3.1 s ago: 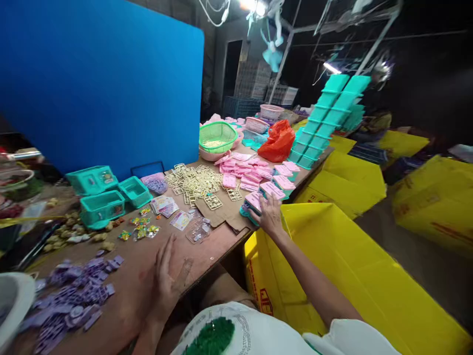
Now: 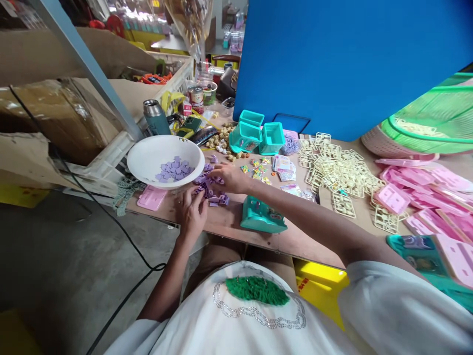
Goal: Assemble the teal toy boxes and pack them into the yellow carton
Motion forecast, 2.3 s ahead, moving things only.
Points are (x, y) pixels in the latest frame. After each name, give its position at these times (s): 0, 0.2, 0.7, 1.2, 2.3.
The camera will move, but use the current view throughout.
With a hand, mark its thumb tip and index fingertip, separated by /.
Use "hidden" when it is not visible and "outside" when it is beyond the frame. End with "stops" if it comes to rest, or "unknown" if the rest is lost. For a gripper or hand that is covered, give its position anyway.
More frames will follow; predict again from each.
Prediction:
left hand: (204, 199)/(206, 191) (198, 198)/(200, 192) (193, 198)/(195, 192) (206, 203)/(210, 194) (224, 200)/(211, 179)
right hand: (213, 183)/(211, 183) (218, 178)/(214, 181) (241, 180)/(230, 185) (230, 178)/(217, 183) unknown

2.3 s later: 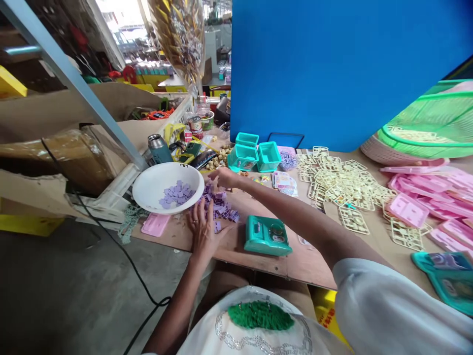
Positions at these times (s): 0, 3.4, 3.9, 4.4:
pink basket of purple parts: hidden outside outside (451, 235)
pink plastic bag: hidden outside outside (430, 199)

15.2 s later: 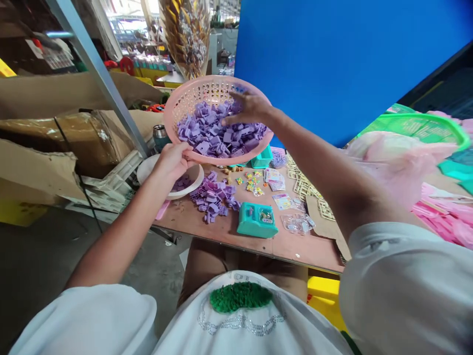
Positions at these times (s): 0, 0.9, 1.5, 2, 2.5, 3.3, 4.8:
pink basket of purple parts: (218, 120) (230, 141) (222, 107) (191, 108) (194, 110) (198, 113) (205, 125)
handful of purple plastic parts: hidden hidden (240, 82) (247, 128) (214, 182) hidden hidden
left hand: (193, 147)/(184, 144) (203, 156)/(197, 152) (191, 119)/(185, 113) (174, 106)/(176, 110) unknown
right hand: (220, 123)/(223, 99) (232, 113)/(232, 114) (222, 90)/(228, 88) (232, 119)/(238, 118) (207, 185)/(208, 180) (230, 173)/(226, 171) (261, 218)/(248, 200)

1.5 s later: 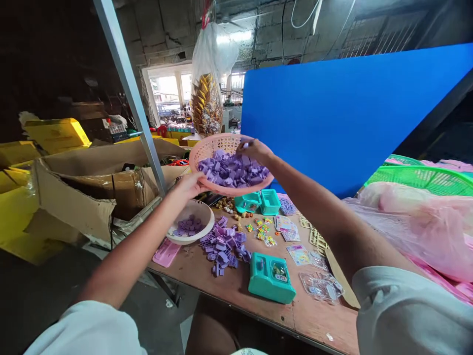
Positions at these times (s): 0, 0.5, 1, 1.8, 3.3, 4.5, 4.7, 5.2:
pink basket of purple parts: (232, 165) (207, 164) (210, 165) (213, 168) (218, 178) stops
handful of purple plastic parts: (245, 150) (251, 183) (223, 228) hidden hidden hidden hidden hidden
left hand: (207, 175)/(203, 171) (195, 164)/(196, 166) unknown
right hand: (231, 155)/(236, 153) (239, 177)/(244, 175) (217, 232)/(218, 226) (239, 221)/(236, 218) (270, 273)/(256, 251) (275, 264)/(267, 257) (275, 266)/(267, 259) (275, 264)/(266, 263)

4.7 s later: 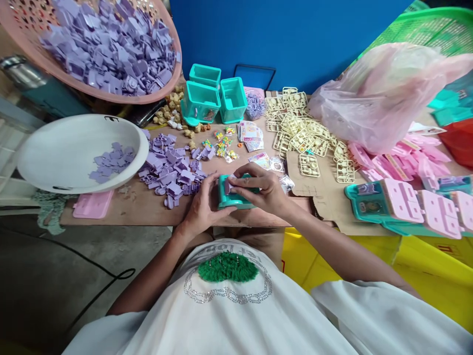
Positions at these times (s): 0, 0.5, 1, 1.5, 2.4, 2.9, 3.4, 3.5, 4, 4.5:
left hand: (234, 208)/(220, 177) (233, 209)/(227, 187) (232, 208)/(222, 193) (231, 209)/(222, 193) (233, 209)/(219, 196) (231, 208)/(225, 190) (229, 207)/(222, 187) (228, 207)/(220, 185) (226, 208)/(221, 182) (227, 206)/(223, 180)
right hand: (233, 190)/(224, 183) (233, 189)/(224, 188) (232, 194)/(220, 193) (228, 193)/(226, 194) (228, 187)/(222, 192) (227, 193)/(228, 196) (238, 188)/(223, 193) (236, 187)/(225, 194) (236, 188)/(225, 197) (231, 184)/(223, 197)

